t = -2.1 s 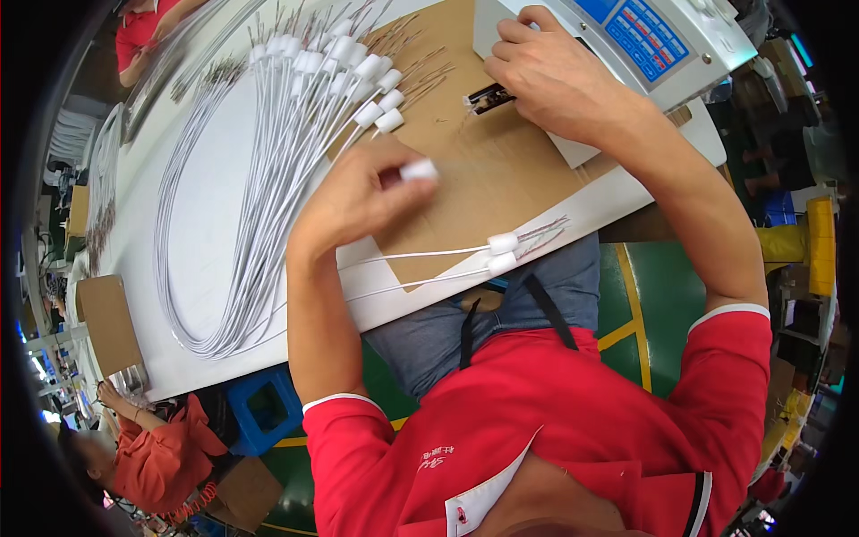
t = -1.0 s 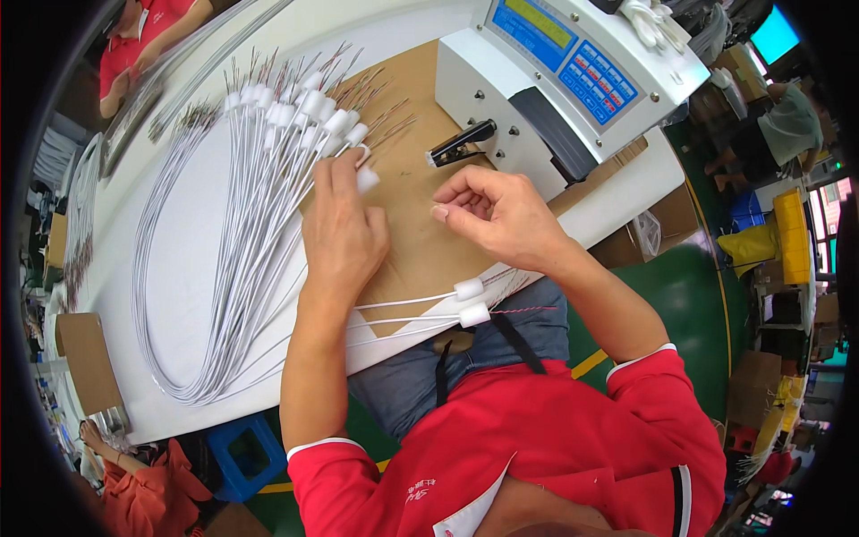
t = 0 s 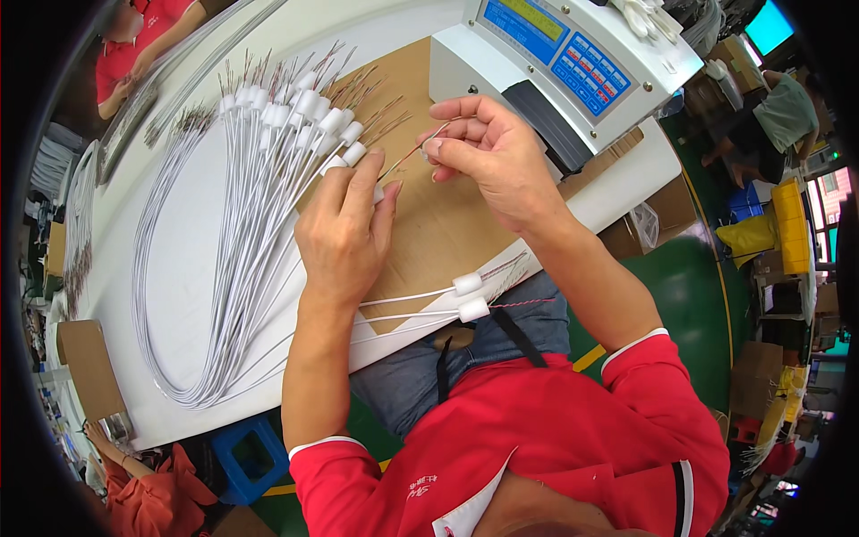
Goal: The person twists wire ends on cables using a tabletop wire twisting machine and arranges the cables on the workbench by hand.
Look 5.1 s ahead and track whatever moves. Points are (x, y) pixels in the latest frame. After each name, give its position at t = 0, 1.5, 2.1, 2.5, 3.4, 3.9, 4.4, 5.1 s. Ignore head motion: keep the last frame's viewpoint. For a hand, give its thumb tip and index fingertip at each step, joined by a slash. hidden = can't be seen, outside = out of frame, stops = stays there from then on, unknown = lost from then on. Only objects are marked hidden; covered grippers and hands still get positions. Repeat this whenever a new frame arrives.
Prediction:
white cable with cylindrical sleeve: (374, 192) (355, 200) (370, 203) (364, 204) (359, 198) (364, 198) (359, 194) (362, 191)
left hand: (388, 188)/(381, 150) (394, 183)/(384, 185) (398, 191)/(398, 187) (393, 183)/(391, 177) (389, 177)/(385, 172) (395, 178)/(388, 172) (384, 167)/(385, 173) (385, 169)/(379, 172)
right hand: (431, 142)/(430, 111) (401, 174)/(394, 125) (402, 154)/(395, 107) (477, 131)/(472, 122) (468, 130)/(461, 124) (462, 149)/(461, 109) (460, 155)/(451, 121) (442, 141)/(437, 135)

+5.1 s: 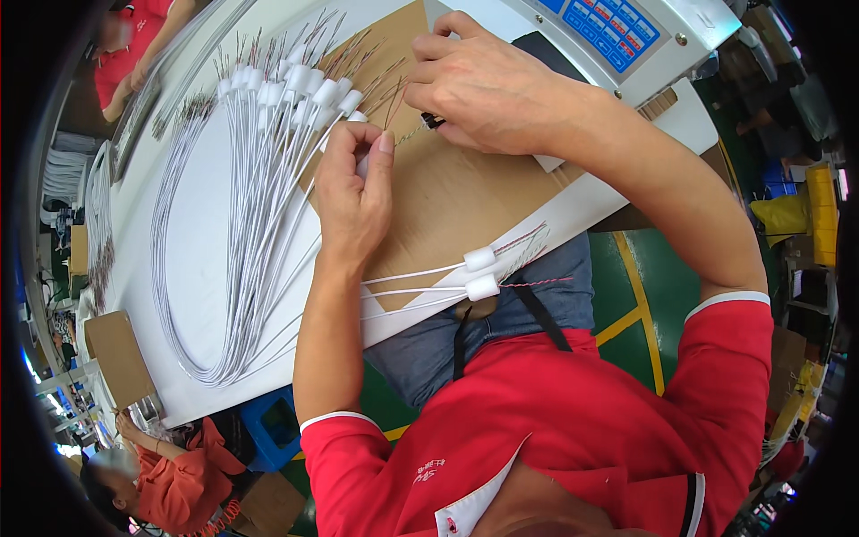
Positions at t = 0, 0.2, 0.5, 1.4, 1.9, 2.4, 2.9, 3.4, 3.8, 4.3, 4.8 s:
white cable with cylindrical sleeve: (362, 165) (367, 167) (362, 180) (381, 164) (383, 169) (378, 174) (388, 173) (382, 176) (452, 278) stops
white cable with cylindrical sleeve: (332, 143) (332, 143) (332, 143) (332, 143) (332, 143) (332, 143) (332, 143) (332, 143) (332, 143) (339, 141) (393, 170)
left hand: (384, 140)/(379, 143) (392, 135)/(388, 134) (383, 144)/(386, 139) (400, 151)/(398, 144) (414, 150)/(404, 136) (412, 173)/(393, 140) (401, 172)/(399, 153) (394, 192)/(382, 171) (386, 189)/(371, 168) (335, 162)/(321, 126) (403, 164)/(390, 128)
right hand: (444, 106)/(439, 99) (470, 92)/(470, 85) (469, 90)/(471, 86) (466, 113)/(462, 70) (470, 118)/(451, 71) (465, 116)/(451, 74) (426, 119)/(413, 111) (471, 92)/(470, 84) (482, 99)/(466, 78) (446, 191)/(445, 165) (435, 134)/(429, 110)

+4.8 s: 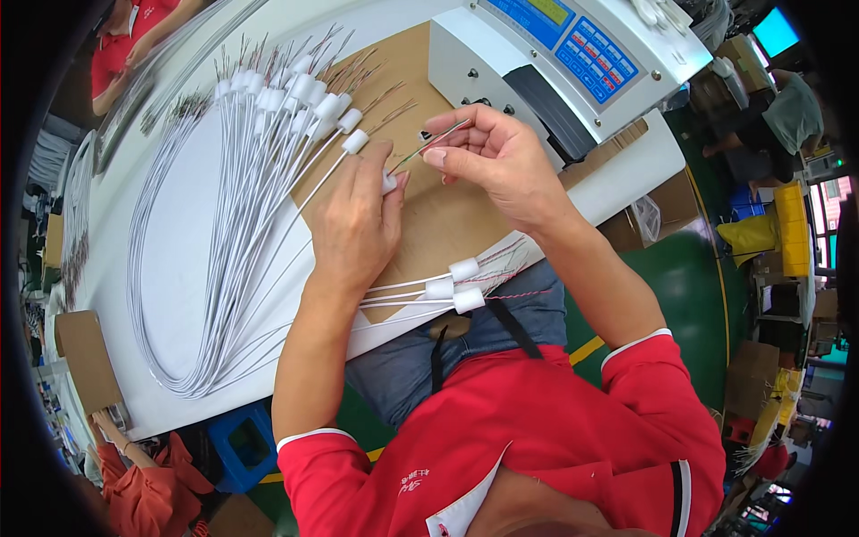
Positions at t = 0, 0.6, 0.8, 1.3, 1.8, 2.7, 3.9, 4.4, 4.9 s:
white cable with cylindrical sleeve: (388, 183) (382, 188) (378, 186) (382, 190) (379, 180) (372, 183) (356, 180) (361, 200) (344, 201)
bundle of looped white cables: (244, 208) (248, 170) (241, 210) (242, 205) (248, 183) (246, 203) stops
left hand: (396, 178)/(388, 142) (268, 146)/(221, 148) (236, 169)/(210, 200) (240, 170)/(227, 193) (281, 145)/(257, 142) (407, 176)/(390, 149) (382, 167)/(379, 152) (383, 174)/(386, 159) (386, 179)/(389, 183)
right hand: (432, 150)/(426, 128) (434, 148)/(434, 134) (432, 146)/(432, 131) (436, 144)/(432, 132) (432, 141)/(431, 123) (409, 153)/(407, 116) (424, 122)/(416, 98) (430, 147)/(418, 141) (435, 172)/(424, 156)

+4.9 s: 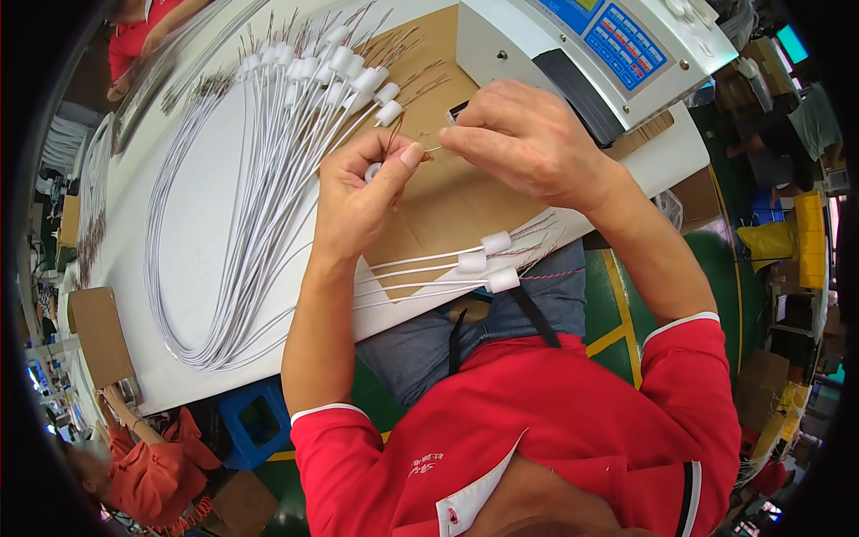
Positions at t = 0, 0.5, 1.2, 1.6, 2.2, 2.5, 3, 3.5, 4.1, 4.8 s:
white cable with cylindrical sleeve: (374, 172) (393, 187) (390, 162) (388, 159) (391, 158) (396, 155) (396, 154) (399, 153) (403, 158) (409, 157)
left hand: (416, 154)/(418, 159) (428, 162)/(429, 152) (423, 141)/(418, 134) (421, 137)/(415, 131) (423, 137)/(419, 129) (429, 137)/(424, 132) (391, 112)/(403, 126) (391, 113)/(399, 126) (399, 121)/(401, 134) (408, 128)/(410, 131)
right hand: (466, 149)/(455, 132) (480, 142)/(486, 132) (489, 94)/(491, 98) (494, 96)/(493, 99) (486, 97)/(488, 69) (487, 102)/(485, 69) (455, 122)/(446, 93) (434, 132)/(423, 121) (427, 138)/(412, 132) (402, 118)/(410, 114)

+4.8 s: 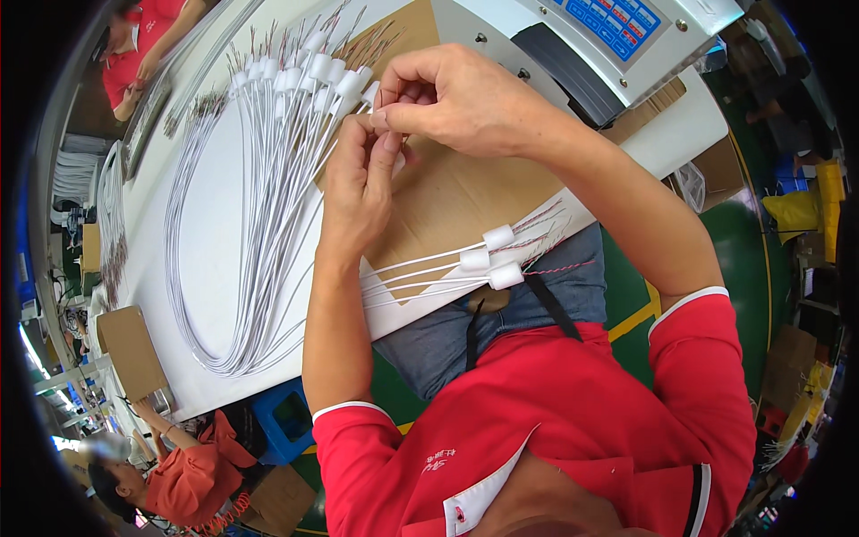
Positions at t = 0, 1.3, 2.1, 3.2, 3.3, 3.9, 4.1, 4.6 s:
white cable with cylindrical sleeve: (397, 158) (381, 160) (394, 165) (380, 157) (379, 158) (385, 171) stops
left hand: (394, 129)/(398, 130) (399, 128)/(402, 120) (410, 137)/(413, 128) (408, 151)/(401, 138) (404, 154)/(399, 141) (415, 169)/(408, 153) (414, 165)/(405, 151) (412, 165)/(400, 158)
right hand: (381, 122)/(392, 115) (488, 78)/(488, 81) (483, 81)/(479, 74) (480, 103)/(462, 57) (481, 104)/(463, 57) (425, 137)/(411, 132) (424, 140)/(403, 138) (413, 142)/(410, 132)

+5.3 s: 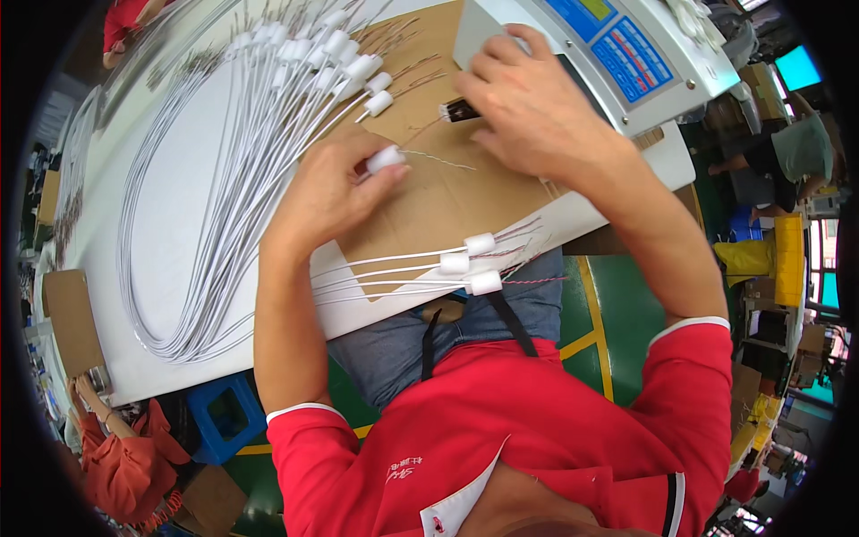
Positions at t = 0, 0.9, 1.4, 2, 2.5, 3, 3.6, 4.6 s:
white cable with cylindrical sleeve: (384, 161) (459, 276) stops
white cable with cylindrical sleeve: hidden hidden hidden hidden hidden (381, 99) (352, 75) (407, 127)
bundle of looped white cables: (243, 168) (247, 180) (240, 184) (234, 183) (236, 182) (242, 176) (251, 161) (251, 161)
left hand: (402, 168)/(389, 152) (336, 131)/(330, 127) (335, 114)/(329, 116) (295, 114)/(289, 110) (307, 123)/(297, 118) (353, 122)/(336, 122) (340, 112)/(324, 121) (413, 139)/(408, 97)
right hand: (485, 101)/(475, 90) (489, 108)/(485, 77) (490, 104)/(486, 75) (490, 105)/(485, 76) (483, 107)/(481, 77) (482, 109)/(480, 78) (480, 108)/(479, 76) (452, 122)/(450, 118)

